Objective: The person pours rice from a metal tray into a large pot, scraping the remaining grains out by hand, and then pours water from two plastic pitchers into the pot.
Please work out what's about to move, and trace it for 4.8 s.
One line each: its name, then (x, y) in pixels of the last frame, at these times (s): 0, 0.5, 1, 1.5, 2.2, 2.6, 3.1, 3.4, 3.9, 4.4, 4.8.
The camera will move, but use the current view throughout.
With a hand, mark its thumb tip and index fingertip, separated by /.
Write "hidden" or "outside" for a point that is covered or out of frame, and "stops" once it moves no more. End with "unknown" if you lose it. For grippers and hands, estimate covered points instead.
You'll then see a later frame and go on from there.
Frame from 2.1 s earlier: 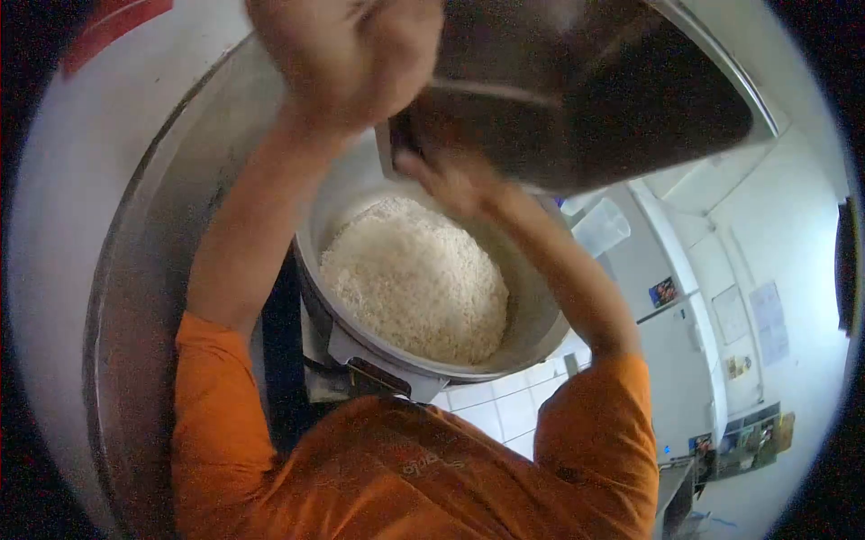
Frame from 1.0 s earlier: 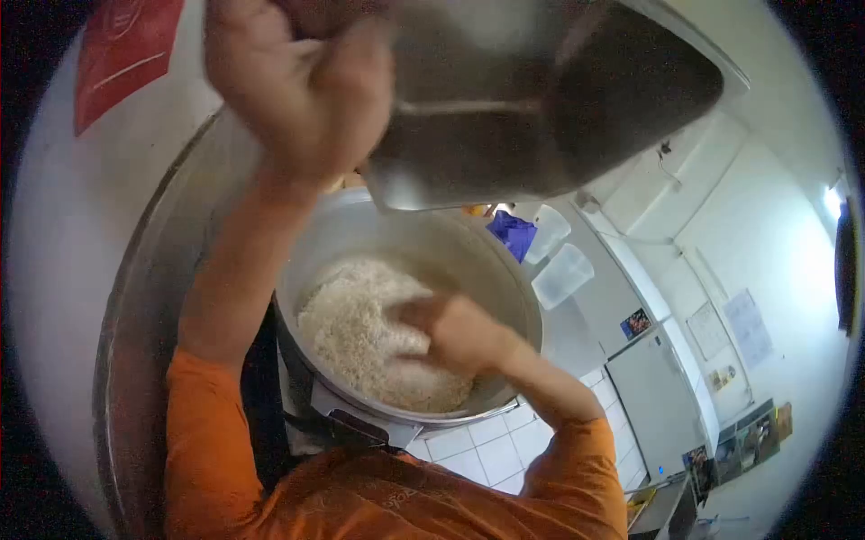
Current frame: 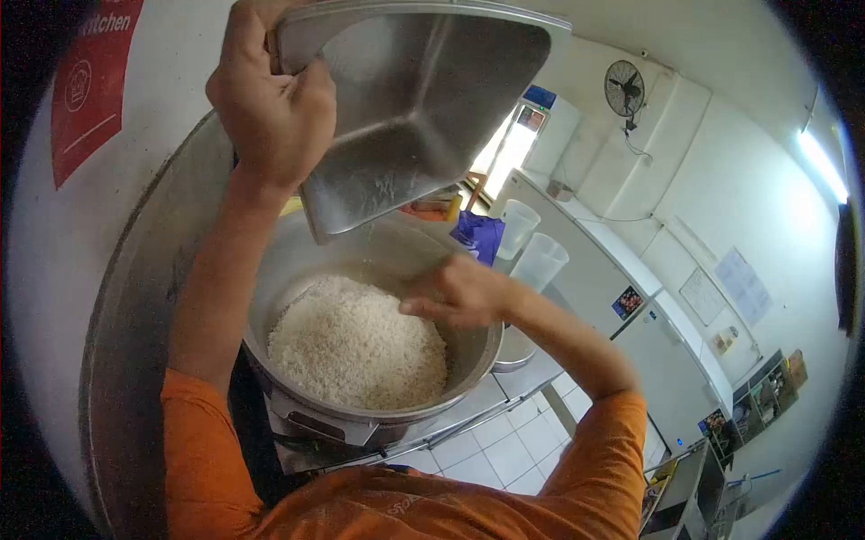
stainless steel tray: (412, 115) (479, 133) (579, 179) (656, 279) hidden hidden (603, 274) (554, 235) (483, 190) (391, 200) (365, 197)
left hand: (329, 34)/(320, 2) (362, 46)/(358, 1) (574, 129)/(596, 122) (660, 261)/(661, 250) (630, 356)/(627, 354) (605, 320)/(601, 319) (567, 277)/(561, 279) (554, 234)/(548, 239) (492, 200)/(490, 204) (402, 206)/(398, 210) (365, 202)/(364, 205)
right hand: (414, 301)/(424, 275) (404, 364)/(385, 316) (480, 365)/(449, 361) (655, 319)/(647, 314) (617, 463)/(615, 469) (628, 396)/(625, 402) (614, 285)/(614, 286) (571, 244)/(569, 246) (500, 193)/(496, 194) (483, 209)/(483, 213) (466, 189)/(467, 191)

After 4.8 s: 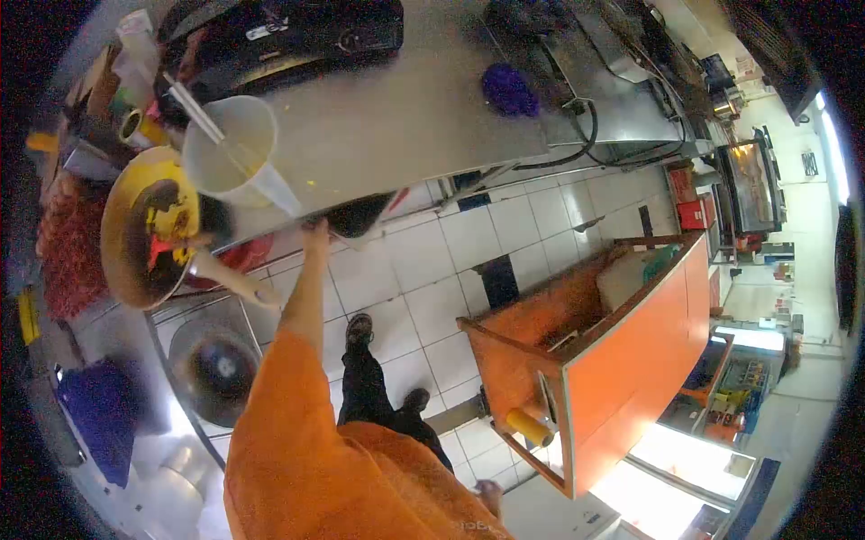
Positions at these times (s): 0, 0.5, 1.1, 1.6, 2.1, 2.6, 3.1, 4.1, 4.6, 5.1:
translucent plastic pitcher: (178, 486) (178, 486) (178, 486) (178, 486) (178, 486) (162, 477) (172, 500) hidden hidden hidden
left hand: (323, 215)/(321, 216) (321, 235)/(323, 230) (396, 505)/(392, 505) outside outside outside outside/(130, 519) unknown
right hand: (479, 483)/(477, 482) (534, 417)/(517, 420) (482, 357)/(484, 353) outside outside/(183, 534) (189, 536)/(194, 530) outside/(207, 533) unknown

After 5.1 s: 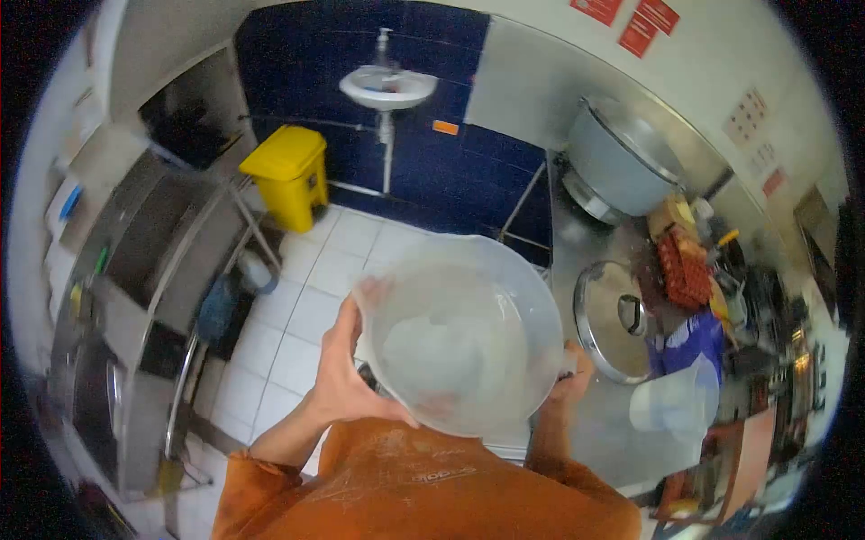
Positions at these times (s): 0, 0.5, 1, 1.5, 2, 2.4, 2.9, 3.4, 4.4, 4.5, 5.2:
translucent plastic pitcher: (462, 337) (554, 149) (627, 111) (638, 104) (641, 111) (643, 108) (644, 108) (648, 125) (637, 102) stops
left hand: (419, 421)/(376, 281) (509, 143)/(522, 98) (598, 77)/(616, 84) (617, 77)/(637, 98) (618, 86)/(634, 115) (618, 89)/(634, 115) (619, 95)/(633, 120) (597, 100)/(613, 124) (562, 118)/(569, 135) (561, 118)/(570, 134) (554, 118)/(567, 130)
right hand: (542, 357)/(560, 370) (609, 195)/(612, 217) (677, 152)/(687, 166) (681, 105)/(690, 117) (684, 104)/(697, 114) (684, 101)/(699, 109) (678, 96)/(695, 101) (666, 96)/(691, 102) (643, 88)/(657, 86) (643, 89)/(656, 85) (611, 94)/(613, 92)

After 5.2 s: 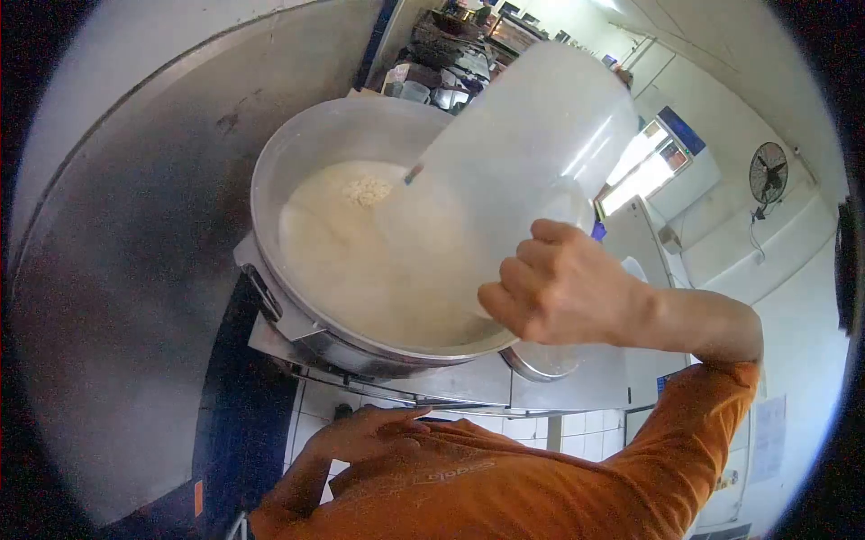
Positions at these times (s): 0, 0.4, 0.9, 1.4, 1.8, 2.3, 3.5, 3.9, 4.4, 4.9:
translucent plastic pitcher: (511, 175) (594, 138) (574, 190) (575, 161) (642, 275) (639, 349) (625, 354) stops
translucent plastic pitcher: hidden (634, 286) (634, 286) (634, 286) (634, 286) (634, 286) (637, 283) (680, 268) (687, 274) (653, 284)
left hand: (416, 447)/(429, 410) (420, 446)/(431, 411) (435, 444)/(446, 406) (466, 446)/(464, 411) (513, 428)/(507, 399) (631, 373)/(623, 354) (640, 308)/(634, 273) (676, 295)/(673, 251) (701, 310)/(682, 238) (651, 310)/(595, 239)
right hand: (515, 302)/(522, 294) (602, 236)/(617, 224) (608, 279)/(627, 270) (614, 262)/(632, 256) (681, 308)/(684, 308) (655, 373)/(656, 376) (642, 281)/(635, 277) (697, 277)/(690, 264) (725, 282)/(723, 267) (715, 262)/(727, 243)

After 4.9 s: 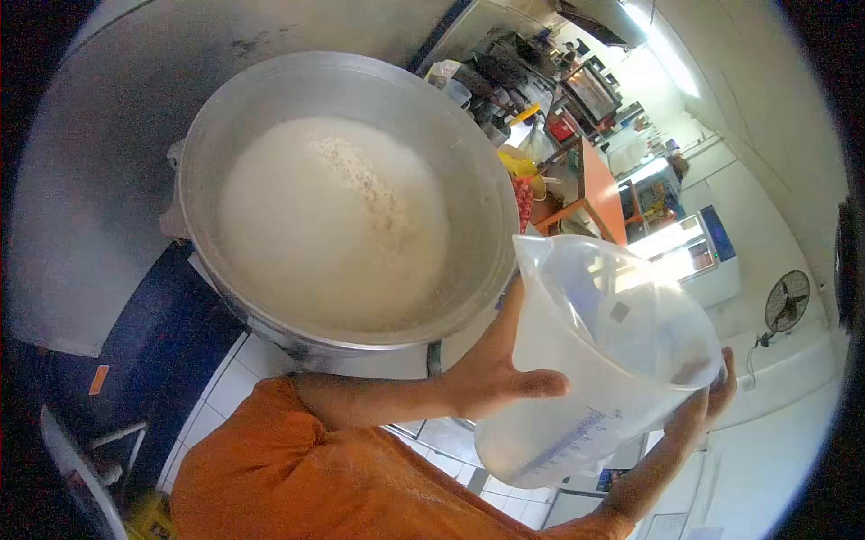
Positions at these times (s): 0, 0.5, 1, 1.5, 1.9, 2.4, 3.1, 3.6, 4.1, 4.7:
translucent plastic pitcher: (597, 358) (553, 354) (546, 356) (551, 290) (499, 224) (485, 223) (417, 204) (402, 100) (512, 58) (679, 293)
left hand: (566, 394)/(538, 268) (495, 326)/(501, 273) (487, 291)/(521, 286) (481, 298)/(507, 287) (472, 333)/(491, 292) (471, 400)/(494, 331) (486, 423)/(510, 382) (397, 452)/(420, 433) (367, 416)/(378, 399) (390, 431)/(398, 414)
right hand: (705, 365)/(729, 346) (697, 297)/(699, 297) (694, 239)/(709, 263) (688, 135)/(720, 183) (617, 52)/(670, 101) (620, 48)/(676, 86) (445, 101)/(519, 67) (373, 278)/(384, 268) (470, 207)/(481, 203) (726, 316)/(727, 319)

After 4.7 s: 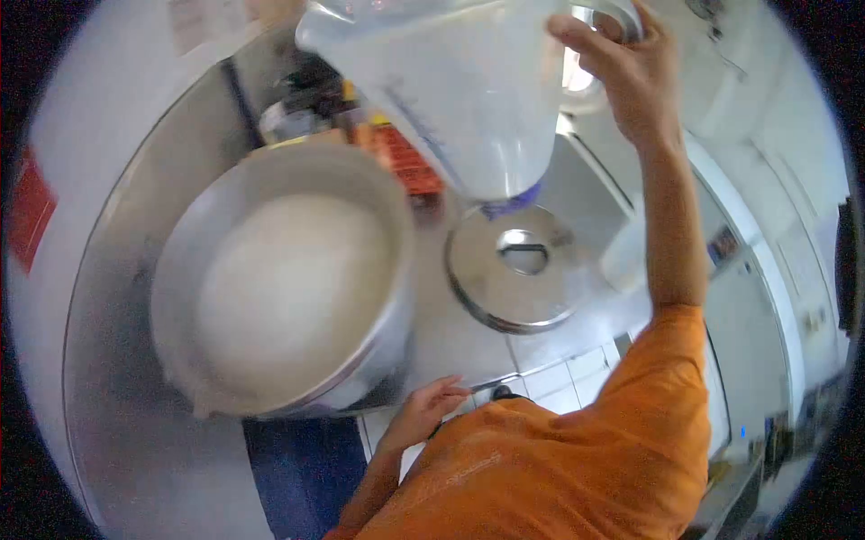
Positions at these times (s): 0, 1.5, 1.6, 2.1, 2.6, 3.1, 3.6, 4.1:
translucent plastic pitcher: (626, 256) (649, 215) (666, 211) (747, 265) (803, 331) hidden hidden hidden
translucent plastic pitcher: (459, 88) (655, 205) (672, 199) (754, 251) (810, 324) hidden hidden hidden
left hand: (458, 398)/(458, 379) (668, 241)/(661, 237) (677, 235)/(669, 244) (753, 268)/(748, 273) (805, 323)/(803, 321) unknown
right hand: (562, 38)/(577, 38) (725, 302)/(723, 304) (713, 352)/(708, 360) (699, 450)/(695, 456) (754, 422)/(750, 426) (737, 446)/(734, 451) (756, 475)/(753, 477) (778, 480)/(775, 482)

